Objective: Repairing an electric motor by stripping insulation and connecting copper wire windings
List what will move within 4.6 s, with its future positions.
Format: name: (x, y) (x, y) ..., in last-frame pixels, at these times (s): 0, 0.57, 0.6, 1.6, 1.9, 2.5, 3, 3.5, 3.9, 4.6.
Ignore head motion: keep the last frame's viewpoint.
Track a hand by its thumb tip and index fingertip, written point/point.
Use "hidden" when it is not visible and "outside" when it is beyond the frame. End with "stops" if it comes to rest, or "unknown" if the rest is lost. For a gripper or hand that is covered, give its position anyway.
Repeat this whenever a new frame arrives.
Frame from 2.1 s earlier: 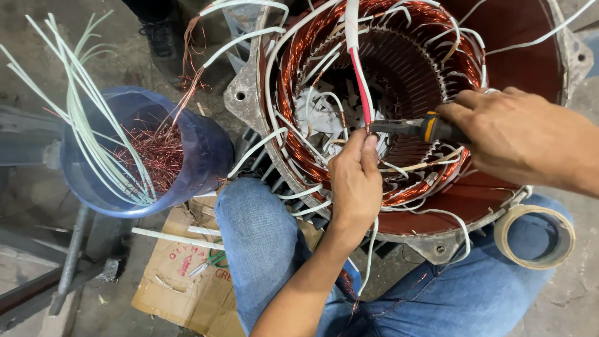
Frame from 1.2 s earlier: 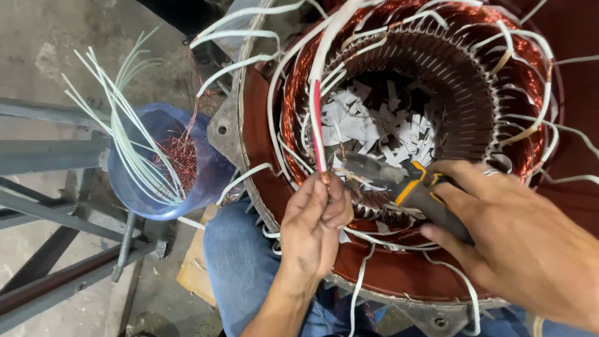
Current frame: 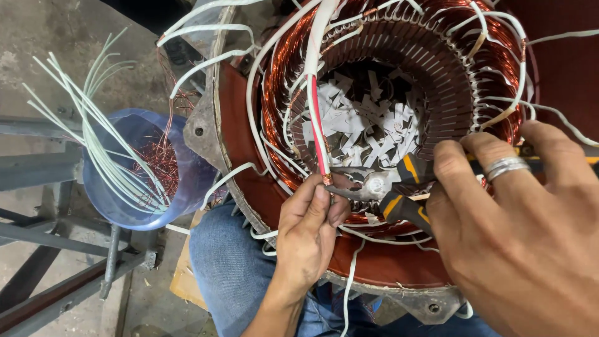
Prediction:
black and yellow pliers: (414, 189) (415, 185) (415, 185) (399, 154) (407, 148) (374, 142) (474, 163) (504, 178) (476, 189) (471, 194)
red and white sleeved wire bundle: (312, 80) (315, 81) (314, 80) (299, 84) (304, 81) (381, 75) (317, 75) (356, 76) (354, 80) (367, 85)
left hand: (322, 189)/(346, 182) (328, 184)/(352, 186) (327, 184)/(351, 185) (315, 185)/(342, 193) (313, 186)/(341, 195) (348, 189)/(367, 204) (324, 181)/(352, 160) (347, 185)/(371, 167) (350, 185)/(365, 183) (350, 185)/(368, 199)
right hand: (436, 193)/(445, 177) (436, 209)/(459, 192) (436, 209)/(460, 195) (432, 170)/(401, 162) (440, 155)/(395, 123) (375, 153)/(344, 118) (491, 211)/(477, 167) (528, 256)/(549, 194) (496, 256)/(526, 211) (483, 238)/(494, 200)

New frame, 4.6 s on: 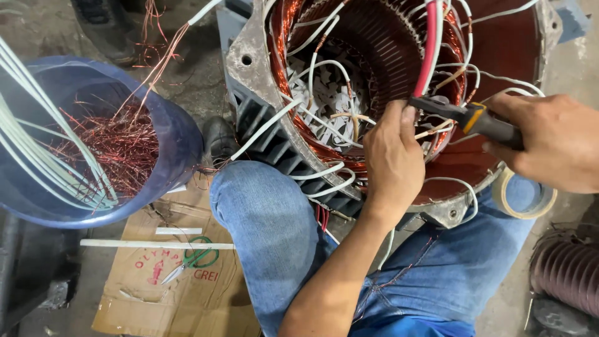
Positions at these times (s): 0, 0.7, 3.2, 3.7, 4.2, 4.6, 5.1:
black and yellow pliers: (473, 119) (408, 89) hidden hidden hidden hidden hidden
red and white sleeved wire bundle: (434, 17) outside outside outside outside outside (354, 5)
left hand: (408, 111)/(416, 125) (390, 104)/(409, 119) (398, 68)/(380, 43) (389, 44)/(389, 40) outside outside outside
right hand: (487, 147)/(487, 120) (423, 87)/(385, 69) unknown

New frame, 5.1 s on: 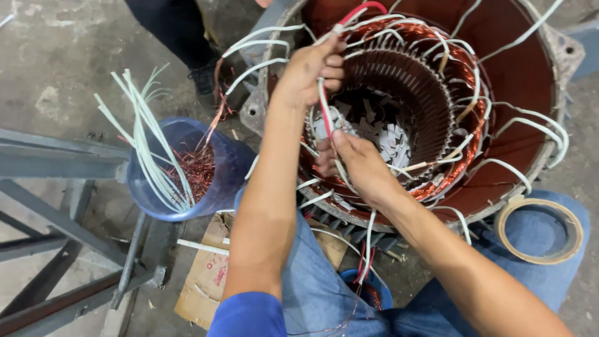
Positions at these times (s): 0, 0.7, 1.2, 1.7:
left hand: (338, 31)/(341, 47) (327, 52)/(331, 61) (327, 40)/(334, 57) (331, 40)/(338, 56)
right hand: (335, 134)/(320, 152) (340, 121)/(324, 133) (335, 140)/(331, 138) (341, 144)/(345, 127)

